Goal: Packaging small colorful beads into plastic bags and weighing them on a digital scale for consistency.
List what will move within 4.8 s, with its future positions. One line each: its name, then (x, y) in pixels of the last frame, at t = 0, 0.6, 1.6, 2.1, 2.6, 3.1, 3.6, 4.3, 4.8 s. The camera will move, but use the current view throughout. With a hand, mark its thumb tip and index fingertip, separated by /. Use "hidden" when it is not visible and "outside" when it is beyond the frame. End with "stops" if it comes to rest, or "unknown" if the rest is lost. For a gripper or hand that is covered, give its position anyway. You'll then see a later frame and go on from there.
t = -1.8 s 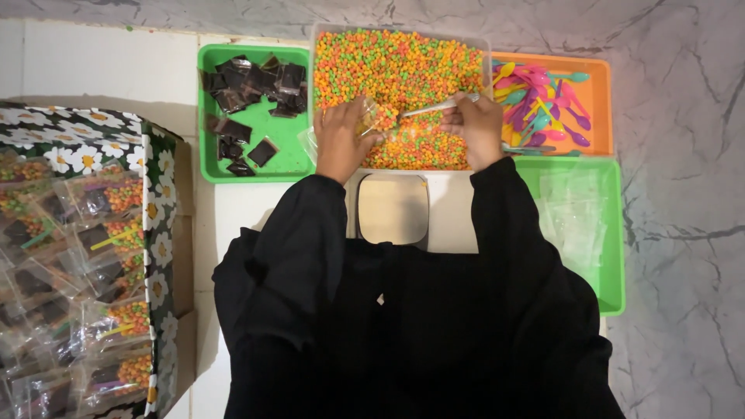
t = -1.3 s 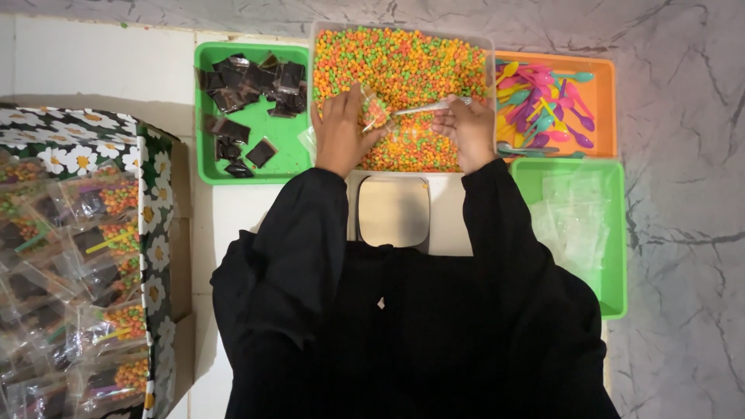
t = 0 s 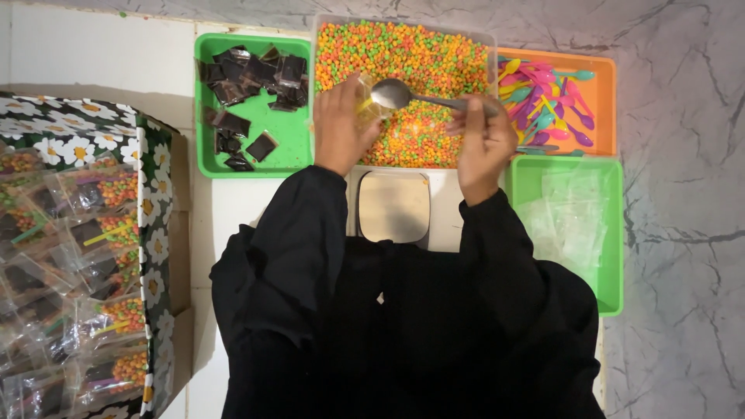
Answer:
metal spoon: (424, 99) (417, 102) (435, 118) (434, 111) (423, 108) (443, 92) (417, 135) (431, 109) (448, 97)
clear plastic bag with beads and yellow spoon: (363, 107) (365, 107) (332, 104) (349, 112) (370, 118) (355, 102) (330, 99) (366, 119) (360, 107)
left hand: (374, 125)/(358, 74) (376, 126)/(357, 71) (353, 126)/(317, 80) (361, 132)/(346, 87) (382, 145)/(365, 91) (370, 124)/(341, 76) (349, 109)/(309, 71) (382, 144)/(365, 95) (371, 130)/(347, 84)
right hand: (474, 104)/(464, 98) (443, 115)/(439, 107) (455, 125)/(451, 121) (481, 117)/(473, 118) (466, 104)/(454, 102) (494, 100)/(483, 94) (438, 143)/(433, 138) (484, 103)/(475, 107) (496, 103)/(486, 99)

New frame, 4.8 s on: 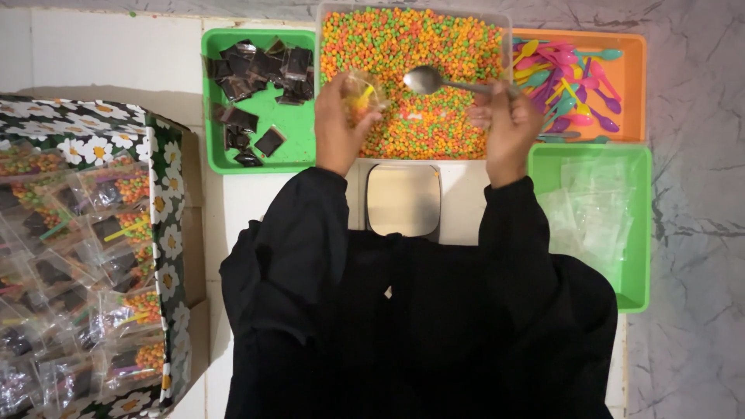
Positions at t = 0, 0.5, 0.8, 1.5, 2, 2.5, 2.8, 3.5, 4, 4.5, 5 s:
metal spoon: (452, 84) (432, 135) (450, 113) (460, 98) (454, 133) (437, 111) stops
clear plastic bag with beads and yellow spoon: (362, 98) (351, 95) (369, 106) (380, 108) (395, 151) (435, 230) (435, 233) (448, 229) (418, 197) (410, 201) (410, 201)
left hand: (375, 121)/(348, 75) (368, 112)/(332, 68) (379, 127)/(356, 79) (395, 129)/(364, 75) (421, 162)/(370, 116) (443, 235)/(402, 171) (411, 233)/(397, 201) (424, 253)/(405, 222) (429, 280)/(409, 261) (428, 279)/(406, 260) (423, 274)/(404, 254)
right hand: (499, 88)/(490, 84) (463, 136)/(455, 138) (497, 120)/(488, 118) (517, 105)/(506, 106) (496, 158)/(513, 156) (441, 196)/(445, 186) (469, 209)/(474, 196) (488, 185)/(490, 178) (455, 180)/(457, 183) (452, 188)/(452, 191) (443, 199)/(449, 193)

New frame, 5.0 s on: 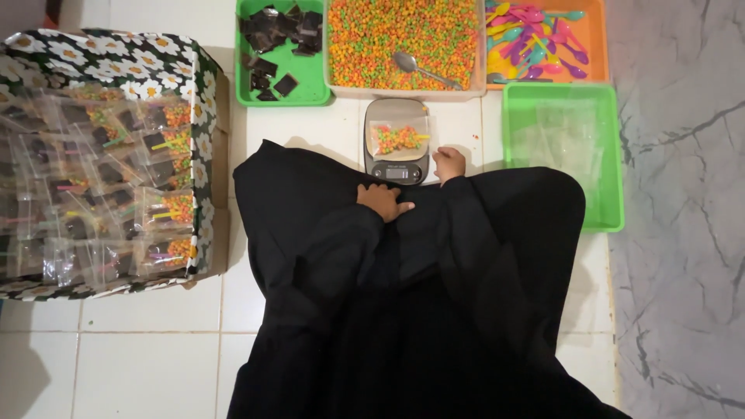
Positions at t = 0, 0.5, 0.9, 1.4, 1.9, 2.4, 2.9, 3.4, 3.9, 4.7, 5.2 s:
clear plastic bag with beads and yellow spoon: (400, 139) (400, 139) (389, 125) (292, 91) (235, 93) (239, 86) (241, 88) (240, 84) (323, 121) (384, 179) (394, 189)
dark chocolate sachet: (285, 85) (285, 85) (285, 85) (285, 85) (285, 85) (285, 85) (286, 78) (339, 114) (396, 115) (408, 167) (399, 184)
left hand: (413, 202)/(397, 192) (347, 152)/(332, 130) (302, 118)/(289, 105) (315, 114)/(266, 70) (262, 90)/(210, 86) (266, 85)/(213, 78) (266, 88)/(214, 78) (268, 86)/(218, 70) (350, 130)/(311, 94) (407, 204)/(373, 155) (412, 211)/(381, 162)
right hand: (435, 151)/(441, 148) (431, 152)/(441, 148) (414, 129)/(418, 119) (307, 98)/(304, 81) (293, 92)/(286, 76) (296, 109)/(291, 89) (290, 106)/(290, 88) (342, 111)/(351, 104) (402, 114)/(414, 96) (416, 164)/(414, 150) (415, 172)/(401, 169)

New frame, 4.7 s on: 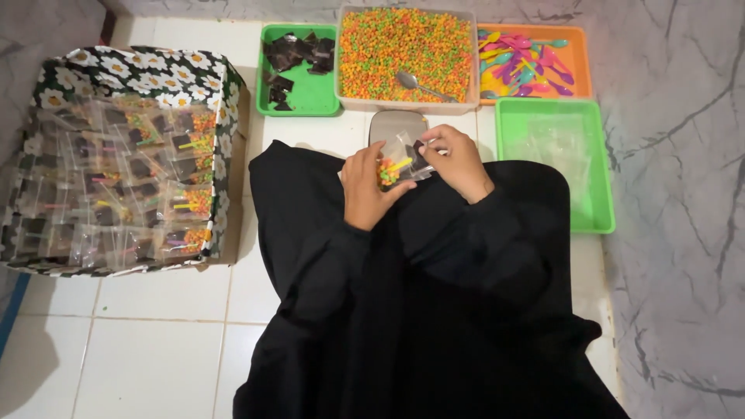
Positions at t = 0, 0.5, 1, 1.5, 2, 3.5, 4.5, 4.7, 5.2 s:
clear plastic bag with beads and yellow spoon: (396, 166) (405, 175) (404, 195) (403, 195) (404, 196) (366, 173) (191, 136) (189, 123) (189, 123)
dark chocolate sachet: (418, 156) (409, 170) (409, 177) (409, 180) (409, 180) (368, 157) (187, 123) (153, 116) (153, 116)
left hand: (417, 188)/(385, 142) (422, 196)/(393, 150) (409, 176)/(406, 164) (409, 165)/(409, 162) (412, 166)/(414, 165) (358, 141)/(361, 136) (157, 143)/(149, 139) (180, 147)/(147, 136) (216, 138)/(210, 127)
right hand: (425, 153)/(423, 141) (424, 159)/(411, 158) (426, 170)/(424, 163) (422, 171)/(429, 141) (418, 174)/(417, 170) (452, 149)/(446, 148) (448, 180)/(452, 175) stops

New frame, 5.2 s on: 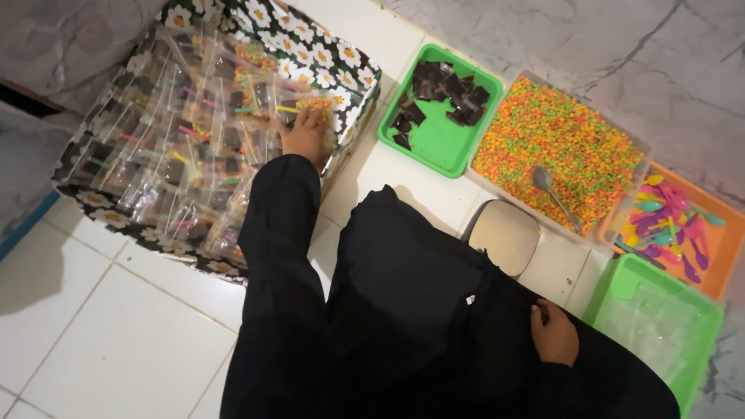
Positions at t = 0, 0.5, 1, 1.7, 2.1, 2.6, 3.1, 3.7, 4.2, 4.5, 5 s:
clear plastic zip bag: hidden hidden hidden hidden (636, 386) (718, 384) (557, 275) (551, 287) (562, 291) (565, 308) (563, 312)
left hand: (325, 139)/(324, 124) (406, 178)/(404, 157) (426, 219)/(417, 198) (420, 213)/(410, 196) (425, 222)/(417, 204) (421, 216)/(412, 199) (515, 270)/(521, 253) (527, 291)/(534, 287) (546, 322)/(547, 320) (560, 338)/(561, 336) (523, 300)/(562, 277)
right hand: (536, 311)/(542, 305) (543, 313)/(541, 296) (678, 357)/(697, 351) (636, 395)/(654, 412) (641, 416)/(648, 412) (731, 403)/outside (646, 326)/(661, 314) (573, 329)/(607, 318) (552, 314)/(567, 300) (571, 322)/(578, 308) (592, 338)/(593, 321)

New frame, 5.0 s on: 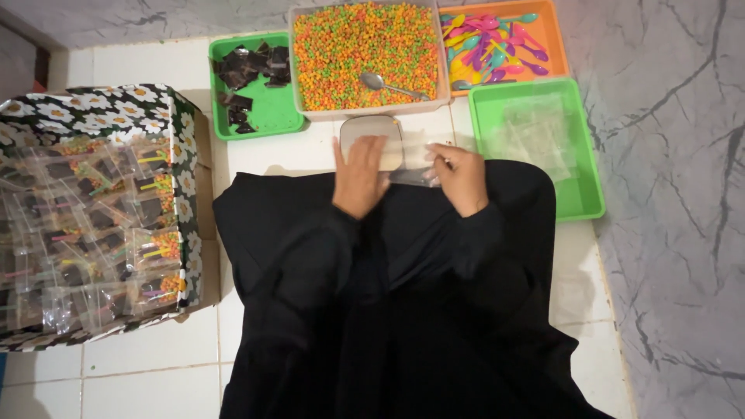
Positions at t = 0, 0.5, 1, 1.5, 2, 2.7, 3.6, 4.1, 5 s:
clear plastic zip bag: (407, 161) (407, 154) (320, 121) (323, 108) (322, 111) (341, 119) (354, 140) (356, 144) (270, 94)
small teal plastic spoon: hidden hidden hidden hidden hidden (387, 104) (354, 155) (355, 156) (272, 92)
left hand: (385, 175)/(384, 134) (412, 185)/(407, 124) (335, 140)/(305, 94) (348, 124)/(304, 77) (344, 130)/(306, 82) (361, 141)/(328, 93) (369, 165)/(342, 115) (373, 168)/(349, 118) (291, 93)/(253, 71)
right hand: (436, 163)/(426, 150) (425, 158)/(413, 143) (493, 120)/(491, 117) (482, 83)/(491, 83) (468, 79)/(484, 83) (410, 111)/(402, 102) (362, 144)/(360, 137) (362, 146)/(360, 142) (444, 106)/(445, 105)

